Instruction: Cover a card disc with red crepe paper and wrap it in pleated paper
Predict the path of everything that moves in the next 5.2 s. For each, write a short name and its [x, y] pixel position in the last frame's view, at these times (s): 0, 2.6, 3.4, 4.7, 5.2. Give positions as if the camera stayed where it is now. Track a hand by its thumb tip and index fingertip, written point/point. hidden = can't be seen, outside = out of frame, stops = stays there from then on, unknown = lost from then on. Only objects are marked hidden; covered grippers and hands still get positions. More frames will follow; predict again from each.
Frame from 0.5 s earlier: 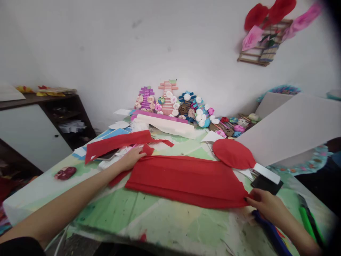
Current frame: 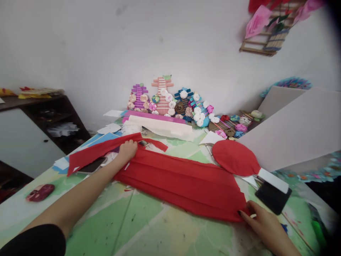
left hand: [134, 146]/[134, 146] [120, 188]/[118, 181] [122, 182]/[120, 174] [128, 173]/[127, 168] [123, 187]/[122, 180]
right hand: [240, 211]/[244, 214] [298, 240]/[296, 233] [249, 215]/[249, 199] [249, 208]/[250, 202] [250, 222]/[251, 213]

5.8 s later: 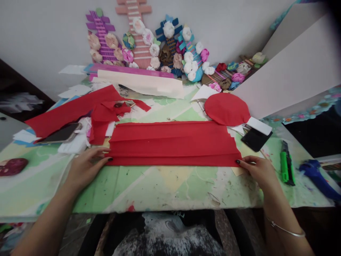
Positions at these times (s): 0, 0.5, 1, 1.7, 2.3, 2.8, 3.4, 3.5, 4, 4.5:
left hand: [109, 157]/[108, 150] [108, 157]/[110, 150] [107, 160]/[107, 151] [109, 161]/[108, 151] [107, 160]/[109, 151] [109, 160]/[106, 151] [110, 167]/[112, 171] [110, 169]/[116, 167] [119, 183]/[135, 165] [125, 181]/[140, 166]
right hand: [237, 160]/[240, 164] [238, 162]/[242, 167] [239, 162]/[242, 167] [242, 163]/[243, 168] [243, 163]/[244, 167] [239, 164]/[242, 167] [239, 168]/[234, 163] [239, 170]/[233, 163] [240, 181]/[220, 165] [227, 183]/[215, 165]

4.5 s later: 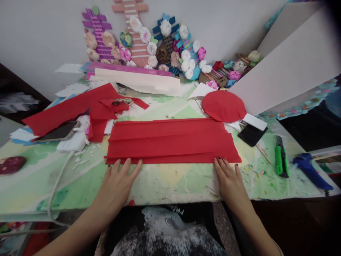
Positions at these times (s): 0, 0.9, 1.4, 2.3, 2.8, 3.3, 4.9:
left hand: [126, 177]/[140, 162] [166, 178]/[170, 165] [145, 178]/[143, 163] [149, 175]/[154, 167] [156, 186]/[162, 164] [150, 180]/[158, 168] [101, 174]/[115, 167]
right hand: [224, 176]/[213, 160] [176, 178]/[172, 164] [209, 175]/[211, 162] [179, 173]/[171, 166] [166, 176]/[161, 165] [177, 172]/[171, 167] [224, 172]/[214, 166]

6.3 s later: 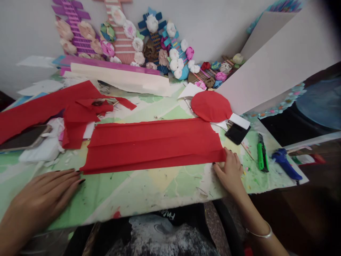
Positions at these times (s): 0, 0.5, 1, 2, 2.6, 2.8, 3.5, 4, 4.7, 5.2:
right hand: [216, 162]/[224, 148] [205, 160]/[220, 145] [222, 160]/[234, 147] [229, 162]/[226, 150] [204, 178]/[198, 166] [208, 178]/[204, 166] [184, 181]/[178, 169] [167, 183]/[163, 169] [188, 176]/[183, 167] [209, 172]/[206, 165]

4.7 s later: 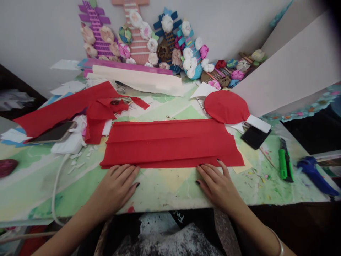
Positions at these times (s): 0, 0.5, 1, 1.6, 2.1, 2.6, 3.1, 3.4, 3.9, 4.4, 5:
long folded red crepe paper sheet: [170, 144] [171, 144] [178, 147] [174, 148] [178, 151] [158, 137] [152, 138] [148, 136] [146, 136] [146, 139] [146, 140]
blue glue gun: [315, 175] [315, 175] [315, 175] [315, 175] [315, 175] [315, 175] [315, 175] [315, 175] [311, 168] [318, 175] [323, 177]
right hand: [200, 179]/[195, 169] [223, 176]/[219, 168] [235, 142]/[230, 143] [238, 127]/[234, 132] [256, 125]/[246, 130] unknown

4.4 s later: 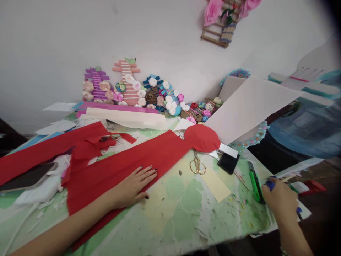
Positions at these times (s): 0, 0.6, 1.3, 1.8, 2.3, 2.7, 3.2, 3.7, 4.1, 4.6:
long folded red crepe paper sheet: [131, 174] [131, 175] [133, 179] [128, 175] [141, 181] [143, 187] [144, 183] [146, 180] [147, 178] [150, 172]
green utility knife: [255, 183] [254, 176] [199, 158] [218, 156] [211, 133] [224, 155] [232, 182] [229, 180] [230, 174] [224, 177]
gold scissors: [197, 164] [197, 164] [195, 167] [213, 163] [206, 135] stops
left hand: [148, 193]/[158, 175] [143, 155]/[137, 146] [147, 165]/[147, 158] [139, 160]/[143, 155] [143, 175]/[154, 165] [148, 176]/[160, 167] [154, 162]/[154, 160] unknown
right hand: [266, 185]/[269, 180] [252, 184]/[256, 186] [199, 166]/[200, 166] [216, 166]/[219, 168] [210, 137]/[211, 137] [220, 153]/[218, 154] [237, 190]/[228, 182] [233, 186]/[229, 185] [230, 180]/[228, 177] [228, 182]/[221, 175]

